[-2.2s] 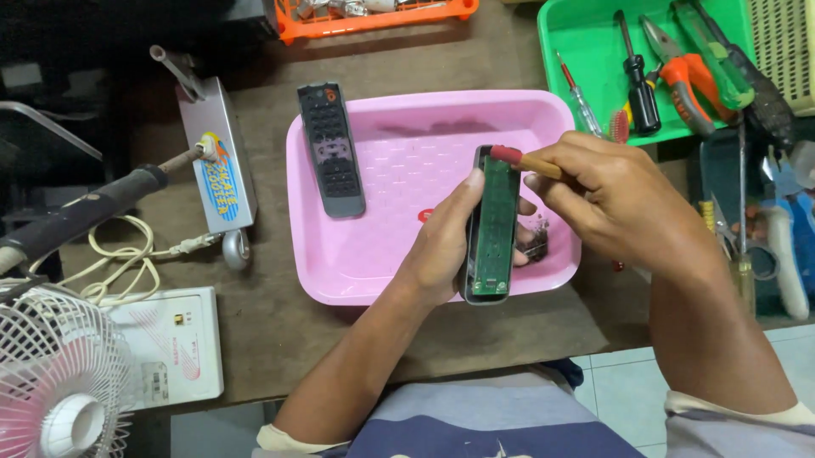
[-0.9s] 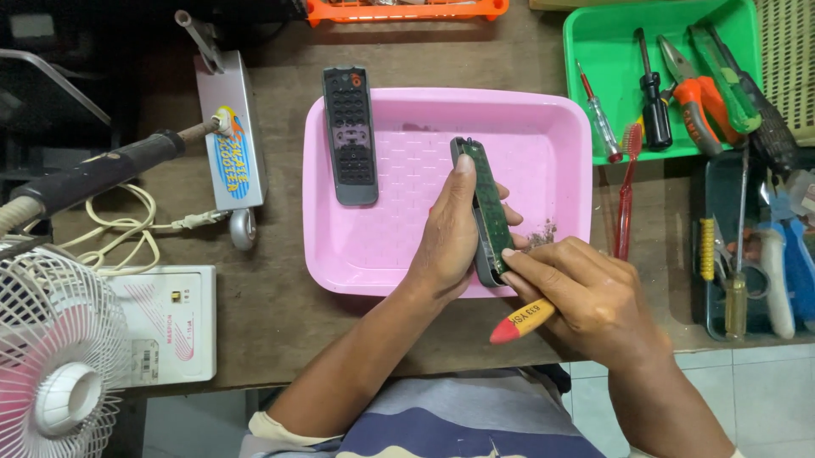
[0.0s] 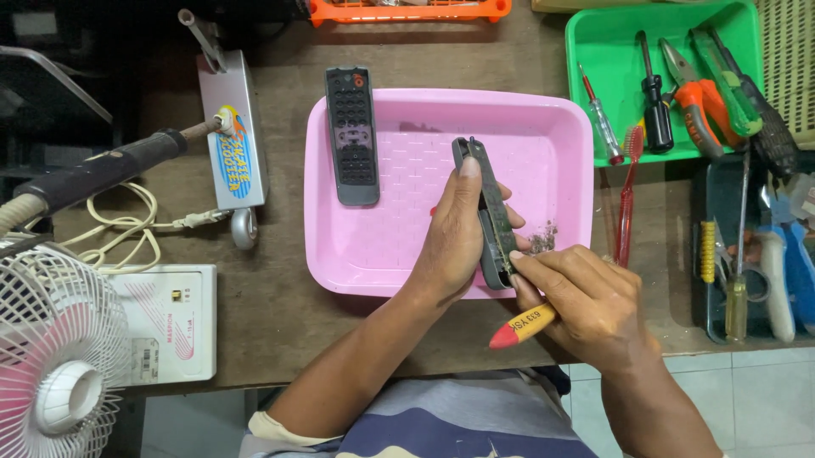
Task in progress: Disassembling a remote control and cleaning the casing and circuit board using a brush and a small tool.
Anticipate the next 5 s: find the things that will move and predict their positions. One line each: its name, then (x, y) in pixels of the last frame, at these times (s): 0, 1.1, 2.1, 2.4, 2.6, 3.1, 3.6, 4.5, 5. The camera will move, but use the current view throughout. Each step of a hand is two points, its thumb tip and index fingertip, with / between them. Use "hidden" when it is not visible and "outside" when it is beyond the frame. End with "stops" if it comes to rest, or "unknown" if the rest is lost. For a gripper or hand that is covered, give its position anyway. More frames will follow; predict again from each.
gray remote back casing: (484, 219) (487, 221) (489, 222) (485, 217) (484, 217) (525, 186) (538, 193) (573, 188) (557, 189)
green and brown circuit board: (494, 212) (497, 213) (499, 215) (497, 210) (496, 210) (519, 138) hidden hidden hidden
red-tipped wooden brush: (548, 313) (552, 322) (556, 322) (555, 315) (556, 313) (602, 294) (627, 284) (659, 273) (630, 280)
left hand: (463, 160)/(501, 193) (468, 161)/(516, 199) (469, 163)/(512, 199) (460, 163)/(509, 196) (463, 162)/(501, 189) (498, 176)/(488, 150) (523, 193)/(507, 156) (472, 163)/(486, 147) (530, 206)/(523, 171)
right hand: (513, 270)/(513, 263) (527, 291)/(525, 267) (526, 281)/(529, 273) (523, 280)/(522, 264) (510, 290)/(526, 256) (553, 261)/(557, 250) (578, 274)/(568, 259) (612, 260)/(600, 241) (587, 263)/(595, 236)

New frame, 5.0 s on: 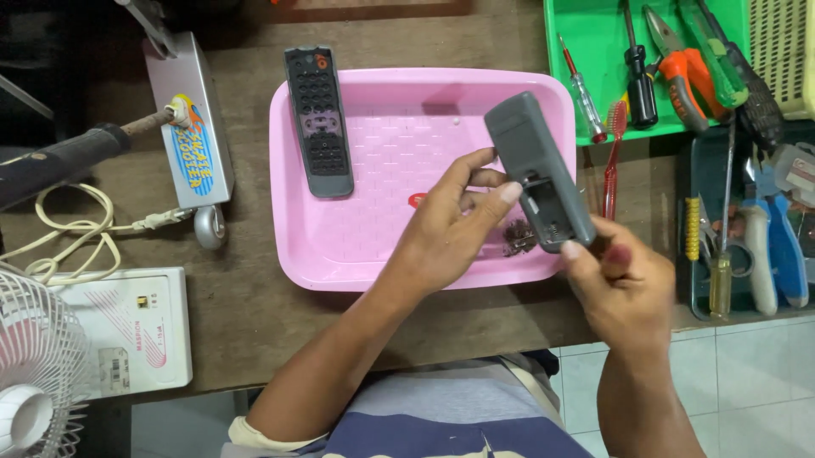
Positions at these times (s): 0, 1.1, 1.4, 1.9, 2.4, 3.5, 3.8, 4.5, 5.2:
gray remote back casing: (539, 172) (415, 182) (406, 185) (416, 190) (417, 189) (399, 182) (365, 171) (331, 163) (347, 163)
green and brown circuit board: hidden (425, 182) (414, 184) (422, 193) (423, 190) (404, 183) (370, 172) (335, 162) (353, 162)
red-tipped wooden brush: (615, 263) (510, 161) (496, 159) (530, 138) (582, 113) (571, 132) (488, 152) (420, 127) (452, 117)
small dark metal piece: hidden hidden hidden hidden (522, 133) (515, 153) (474, 166) (397, 141) (418, 140)
left hand: (510, 193)/(502, 154) (385, 156)/(437, 150) (372, 156)/(431, 154) (382, 161)/(443, 169) (382, 156)/(446, 175) (364, 152)/(427, 159) (326, 142)/(387, 143) (286, 144)/(345, 131) (305, 142)/(360, 132)
right hand: (571, 248)/(579, 219) (531, 157)/(502, 140) (503, 174)/(493, 149) (520, 161)/(503, 133) (534, 145)/(520, 124) (530, 162)/(513, 151) (493, 176)/(495, 175) (411, 153)/(408, 149) (453, 146)/(452, 142)

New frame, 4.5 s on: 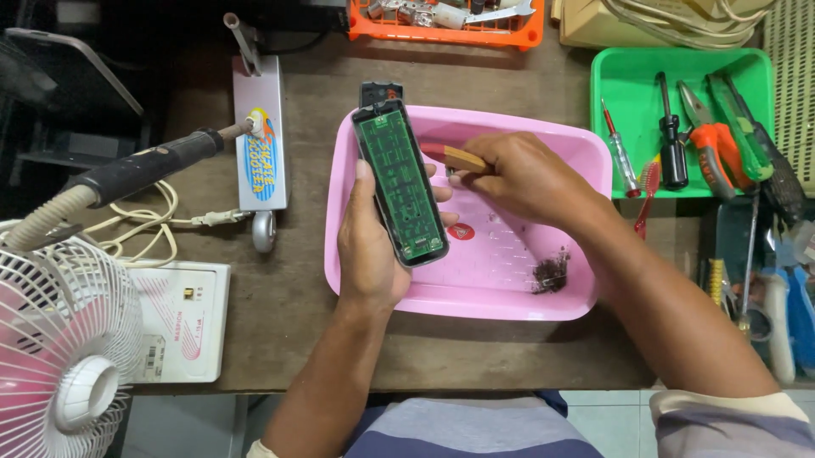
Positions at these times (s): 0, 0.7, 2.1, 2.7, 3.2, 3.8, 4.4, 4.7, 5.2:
gray remote back casing: (397, 186) (412, 187) (533, 197) (525, 193) (530, 188) (523, 189) (474, 192) stops
green and brown circuit board: (401, 186) (417, 188) (549, 205) (546, 212) (556, 202) (541, 194) (495, 184) (492, 184) (488, 186)
red-tipped wooden brush: (476, 163) (506, 158) (622, 191) (637, 185) (654, 185) (659, 198) (579, 249) (574, 252) (578, 241)
small dark metal piece: (451, 173) (468, 174) stops
left hand: (363, 165)/(412, 159) (380, 165)/(425, 161) (549, 195)/(536, 165) (541, 203)/(524, 167) (545, 206)/(529, 162) (537, 199)/(529, 165) (482, 155)/(503, 178) (480, 152)/(498, 174) (470, 153)/(481, 164)
right hand: (465, 185)/(462, 181) (504, 184)/(503, 180) (583, 180)/(580, 166) (578, 179)/(586, 169) (592, 172)/(597, 165) (601, 184)/(616, 152) (523, 246)/(522, 223) (524, 242)/(517, 218) (529, 223)/(518, 221)

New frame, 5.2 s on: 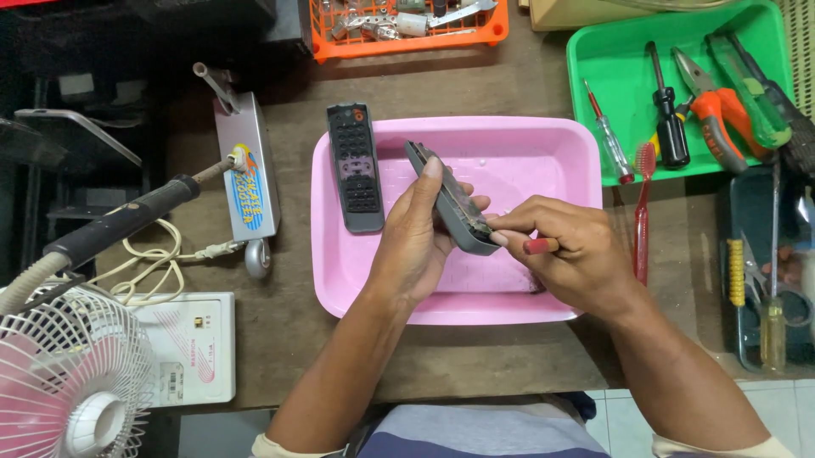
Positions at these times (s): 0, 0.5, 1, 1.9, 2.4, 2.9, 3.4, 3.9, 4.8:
gray remote back casing: (448, 207) (446, 208) (437, 207) (441, 212) (444, 212) (447, 212) (442, 210) (445, 184) (473, 170)
green and brown circuit board: (456, 196) (455, 195) (446, 193) (452, 199) (459, 196) (461, 198) (457, 194) (444, 168) hidden
red-tipped wooden brush: (548, 246) (549, 256) (554, 253) (558, 235) (556, 230) (556, 234) (560, 237) (534, 258) (574, 190)
left hand: (434, 165)/(455, 171) (428, 164)/(444, 171) (428, 169)/(432, 171) (424, 170)/(439, 172) (450, 180)/(464, 189) (448, 177)/(469, 190) (447, 179)/(461, 182) (460, 183)/(413, 152) (462, 209)/(447, 172)
right hand: (495, 232)/(486, 230) (503, 231)/(487, 231) (500, 234)/(479, 228) (502, 234)/(489, 225) (503, 234)/(496, 228) (505, 237)/(495, 233) (507, 236)/(495, 233) (484, 242)/(495, 212) (533, 214)/(531, 190)

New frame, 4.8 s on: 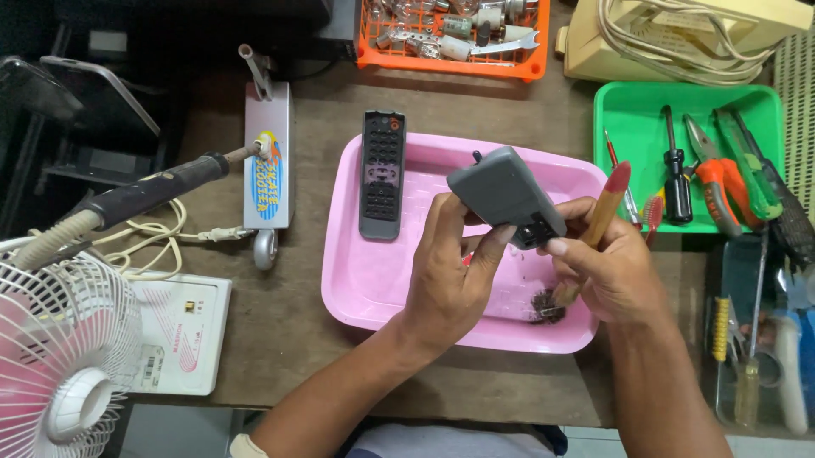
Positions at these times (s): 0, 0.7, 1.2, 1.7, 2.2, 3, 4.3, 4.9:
gray remote back casing: (507, 195) (550, 225) (496, 195) (470, 208) (471, 216) (486, 225) (521, 235) (540, 240)
green and brown circuit board: hidden (540, 209) (486, 159) (481, 196) (492, 203) (498, 211) (540, 247) (542, 260)
red-tipped wooden brush: (595, 229) (590, 233) (598, 244) (607, 255) (589, 264) (576, 254) (632, 213) (633, 224)
left hand: (503, 230)/(492, 192) (523, 251)/(502, 193) (493, 212)/(477, 166) (495, 211)/(487, 181) (475, 196)/(510, 219) (485, 190)/(517, 232) (517, 223)/(540, 247) (529, 237)/(554, 251)
right hand: (553, 246)/(551, 223) (547, 259)/(553, 231) (540, 249)/(560, 222) (556, 242)/(540, 233) (538, 257)/(530, 242) (529, 252)/(520, 244) (579, 216)/(579, 188) (574, 237)/(578, 222)

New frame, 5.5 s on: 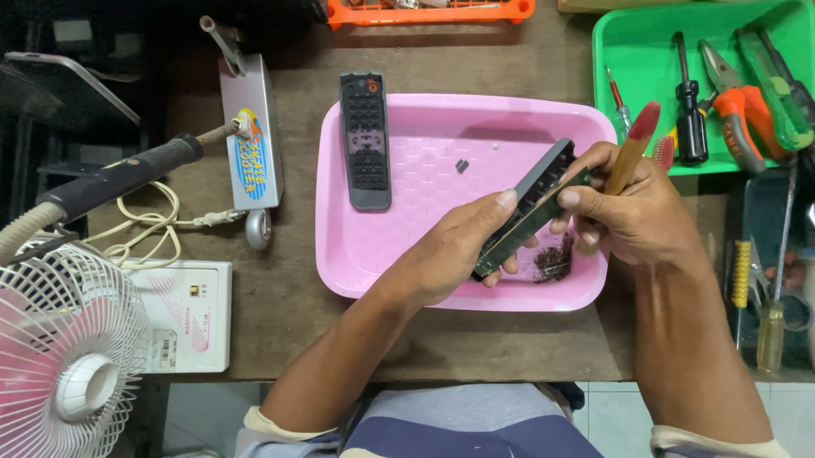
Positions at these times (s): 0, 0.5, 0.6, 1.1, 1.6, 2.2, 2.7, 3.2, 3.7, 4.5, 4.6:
gray remote back casing: (526, 201) (527, 201) (522, 195) (539, 191) (548, 207) (545, 218) (543, 226) (546, 239) (551, 254) (546, 246) (539, 240)
green and brown circuit board: (535, 223) (534, 222) (533, 223) (553, 249) (543, 278) (539, 290) (530, 300) (532, 308) (547, 312) (536, 305) (526, 300)
red-tipped wooden brush: (620, 174) (617, 178) (626, 178) (670, 242) (685, 309) (678, 337) (670, 361) (666, 368) (624, 348) (587, 341) (571, 335)
left hand: (511, 194)/(543, 218) (508, 194)/(540, 219) (503, 187)/(529, 219) (508, 213)/(531, 177) (501, 231)/(523, 173) (491, 235)/(526, 199) (487, 238)/(525, 210) (487, 246)/(527, 218) (498, 259)/(532, 228) (482, 218)/(499, 135) (475, 199)/(486, 132)
right hand: (562, 195)/(571, 182) (560, 197)/(566, 186) (567, 200)/(575, 190) (613, 259)/(593, 243) (618, 305)/(586, 297) (601, 321)/(569, 310) (578, 335)/(548, 321) (592, 329)/(556, 319) (539, 313)/(542, 293) (547, 304)/(580, 311) (552, 313)/(571, 304)

